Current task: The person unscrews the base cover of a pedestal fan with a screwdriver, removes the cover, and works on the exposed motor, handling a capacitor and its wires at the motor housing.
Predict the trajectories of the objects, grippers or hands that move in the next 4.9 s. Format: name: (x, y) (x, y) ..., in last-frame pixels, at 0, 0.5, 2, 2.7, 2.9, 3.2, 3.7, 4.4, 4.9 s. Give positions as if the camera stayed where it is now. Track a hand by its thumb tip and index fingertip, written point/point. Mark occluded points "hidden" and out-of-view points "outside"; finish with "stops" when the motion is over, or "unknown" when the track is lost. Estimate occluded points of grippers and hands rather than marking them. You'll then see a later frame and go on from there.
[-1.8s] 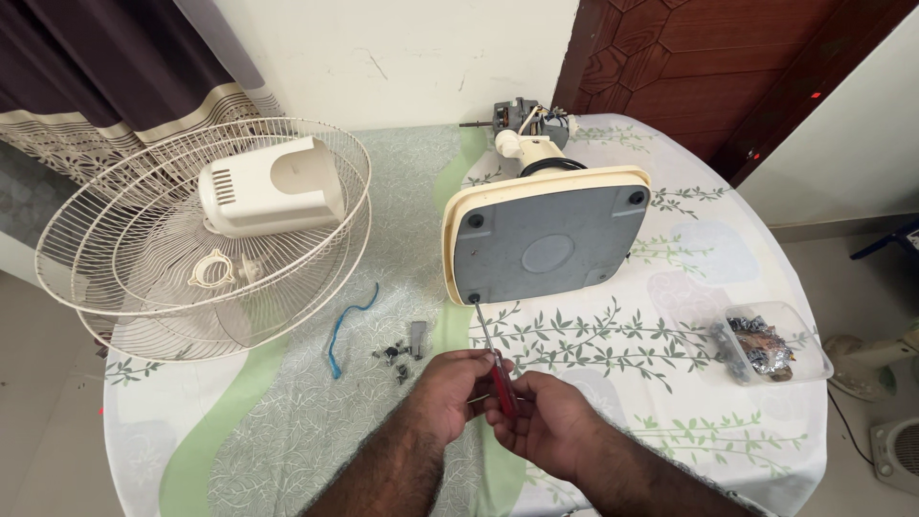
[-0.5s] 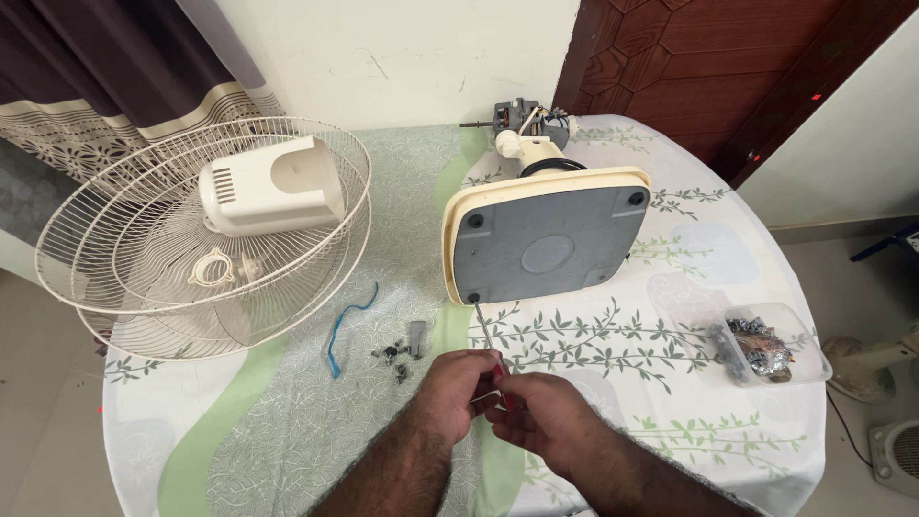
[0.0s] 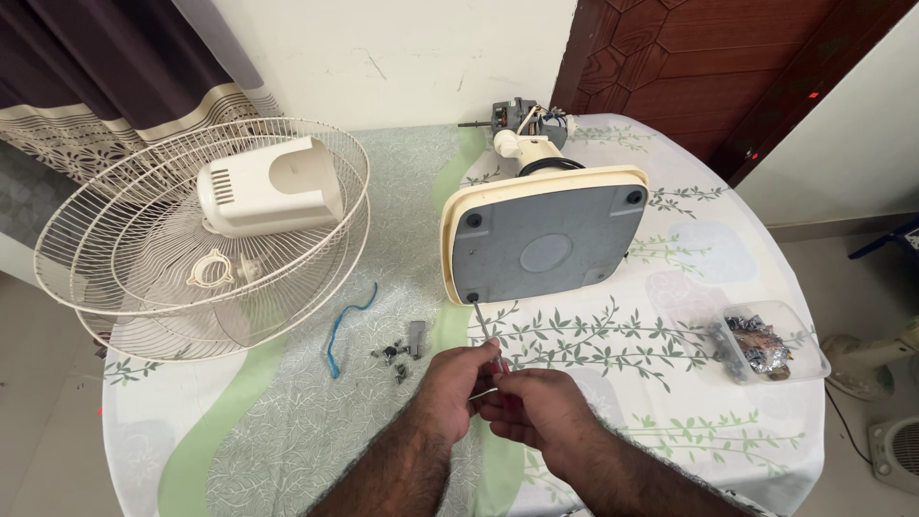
right hand: (505, 380)/(497, 387) (511, 360)/(488, 379) (504, 378)/(487, 384) (484, 382)/(492, 398) (484, 375)/(486, 401) (492, 377)/(479, 391) (515, 373)/(491, 382) (493, 373)/(488, 396) (498, 376)/(481, 385)

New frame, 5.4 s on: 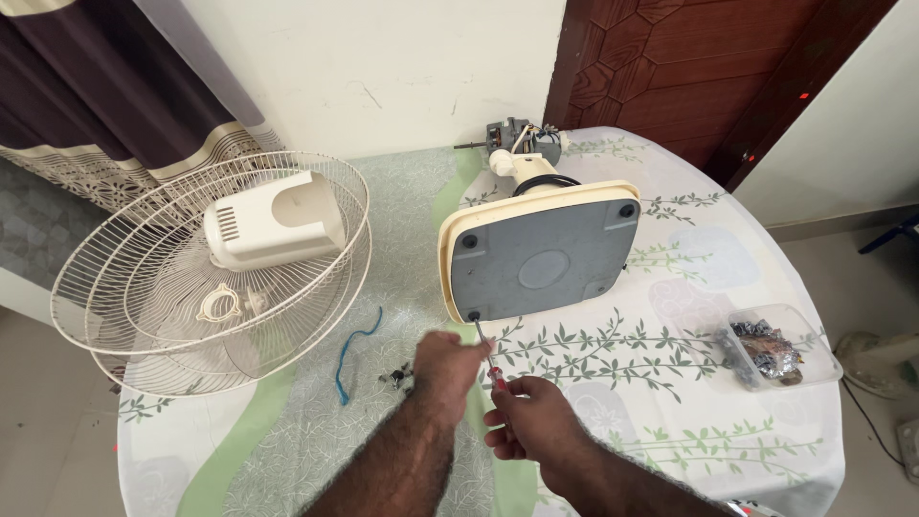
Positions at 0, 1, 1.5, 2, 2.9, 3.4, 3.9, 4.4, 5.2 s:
red-handled screwdriver: (494, 373) (495, 369) (489, 371) (489, 366) (488, 365) (487, 379) (484, 313) (470, 299) (474, 294)
left hand: (491, 348)/(462, 344) (469, 257)/(454, 227) (468, 257)/(455, 226) (468, 257)/(452, 230) (469, 256)/(452, 230) (464, 258)/(447, 230) (459, 258)/(440, 226) (468, 255)/(441, 234) (462, 252)/(436, 238)
right hand: (497, 388)/(495, 401) (497, 381)/(486, 393) (494, 373)/(487, 386) (488, 369)/(482, 394) (494, 365)/(488, 380) (487, 373)/(482, 396) (491, 320)/(483, 352) (475, 305)/(467, 340) (464, 295)/(468, 327)

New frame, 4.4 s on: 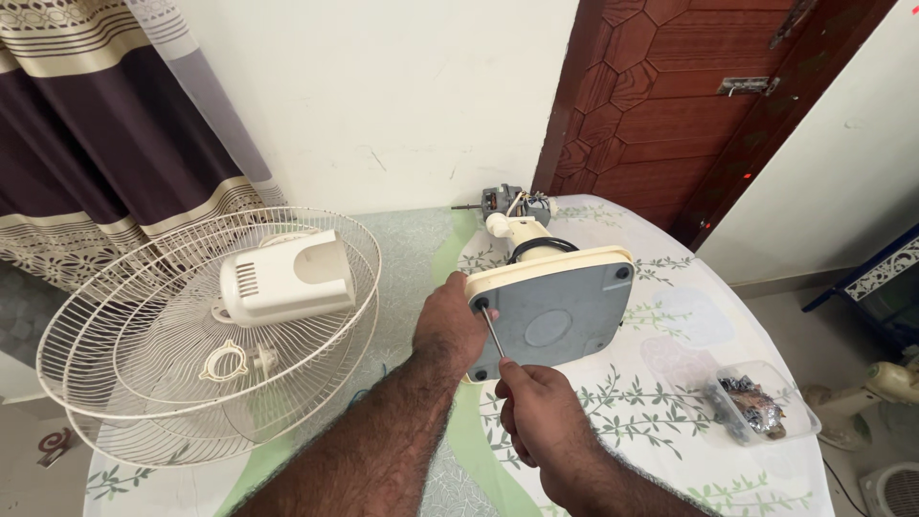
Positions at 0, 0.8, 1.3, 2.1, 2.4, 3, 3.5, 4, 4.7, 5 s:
red-handled screwdriver: (503, 358) (506, 353) (503, 355) (505, 359) (513, 369) (639, 347) (683, 326) (687, 320) (719, 310) (718, 302)
left hand: (495, 315)/(466, 294) (490, 312)/(461, 297) (488, 313)/(461, 296) (484, 312)/(463, 295) (487, 315)/(464, 295) (506, 321)/(479, 291) (620, 274)/(612, 234) (656, 287)/(637, 244) (655, 281)/(638, 248) (658, 280)/(640, 247)
right hand: (508, 364)/(500, 399) (497, 354)/(500, 386) (509, 349)/(499, 373) (509, 344)/(497, 362) (514, 352)/(494, 371) (641, 359)/(626, 367) (687, 333)/(668, 344) (689, 325)/(672, 337) (721, 326)/(726, 339) (722, 319)/(735, 329)

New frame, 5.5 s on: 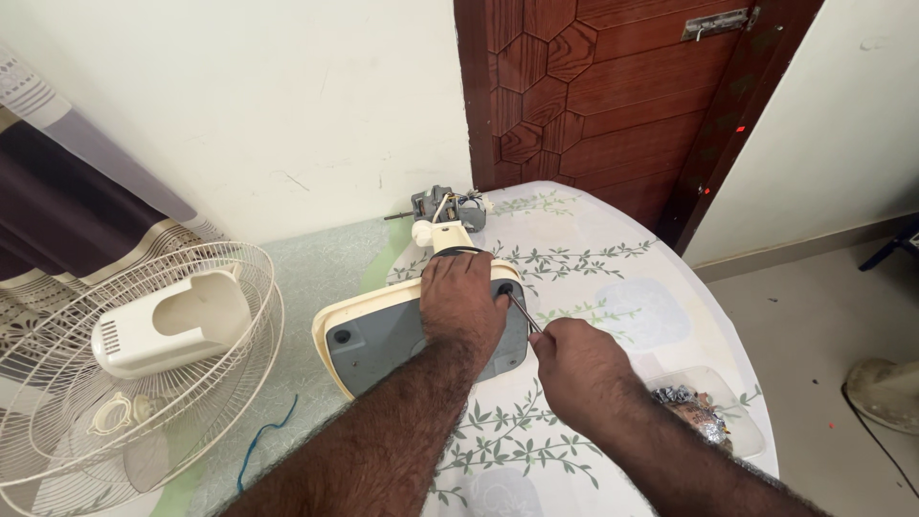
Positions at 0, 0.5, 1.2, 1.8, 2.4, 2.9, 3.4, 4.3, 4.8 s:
red-handled screwdriver: (538, 332) (532, 333) (520, 360) (429, 441) (337, 505) outside (348, 503) (392, 509) (438, 489)
black rubber foot with screw: (297, 474) (297, 474) (297, 474) (297, 474) (297, 474) hidden hidden (350, 436) (414, 412)
left hand: (504, 301)/(486, 262) (502, 300)/(486, 259) (484, 310)/(478, 256) (403, 424)/(403, 391) (284, 513)/(275, 500) (281, 479)/(276, 474) (278, 486)/(283, 474) (343, 445)/(344, 433) (408, 423)/(410, 416)
right hand: (535, 335)/(549, 364) (540, 330)/(528, 354) (521, 351)/(500, 372) (431, 425)/(422, 456) (323, 514)/(327, 516) outside (334, 512)/outside (387, 495)/outside (438, 485)/(423, 501)

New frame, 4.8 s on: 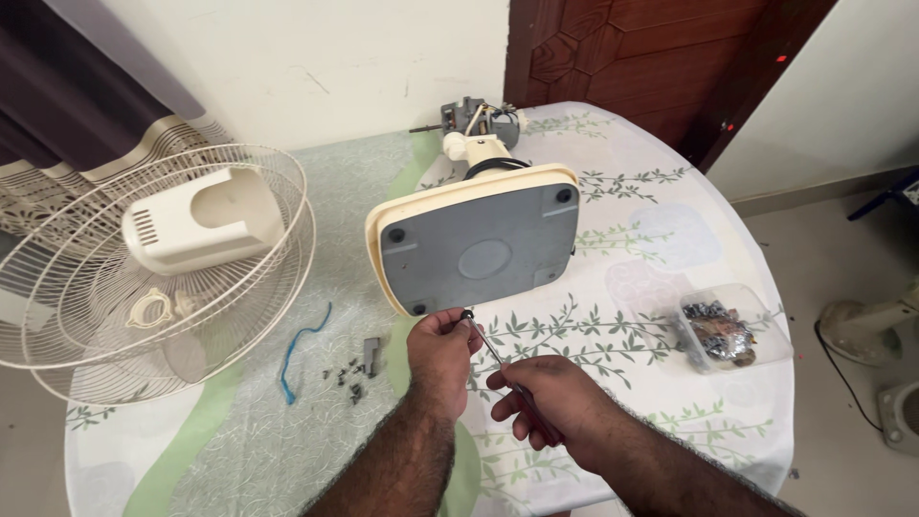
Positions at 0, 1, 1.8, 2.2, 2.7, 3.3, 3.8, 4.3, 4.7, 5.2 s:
red-handled screwdriver: (508, 376) (584, 364) (602, 345) (597, 330) (596, 328) (595, 329) (592, 326) (597, 329) stops
black rubber foot with screw: (467, 314) (531, 310) (565, 288) (562, 280) stops
left hand: (467, 322)/(467, 316) (532, 314)/(533, 309) (575, 291)/(567, 287) (573, 286)/(564, 278) (571, 287)/(562, 279) (568, 285)/(558, 276) (571, 303)/(584, 308) (580, 302)/(586, 309) (580, 301)/(587, 312) (591, 322)/(601, 329)
right hand: (511, 371)/(492, 388) (589, 355)/(567, 373) (601, 337)/(583, 352) (596, 321)/(579, 335) (598, 320)/(579, 336) (596, 319)/(577, 333) (587, 327)/(579, 339) (601, 337)/(605, 338) (618, 330)/(605, 340) (620, 330)/(599, 335)

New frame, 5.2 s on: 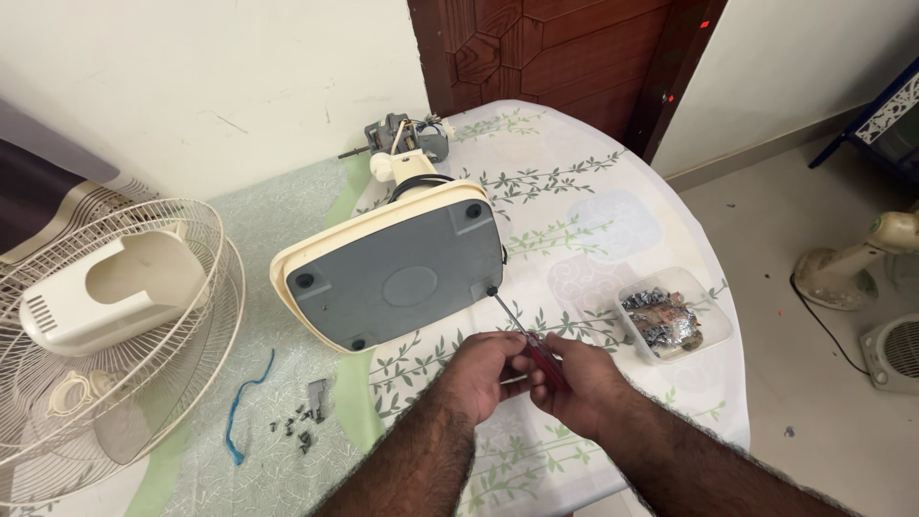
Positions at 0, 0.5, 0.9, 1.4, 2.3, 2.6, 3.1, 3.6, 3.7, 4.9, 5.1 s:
right hand: (551, 340)/(531, 348) (539, 371)/(550, 367) (550, 359)/(532, 366) (554, 357)/(529, 365) (552, 358)/(529, 358) (556, 350)/(539, 360) (541, 368)/(544, 365) (555, 354)/(532, 363) (555, 354)/(533, 364) (548, 356)/(521, 361) (540, 347)/(522, 361)

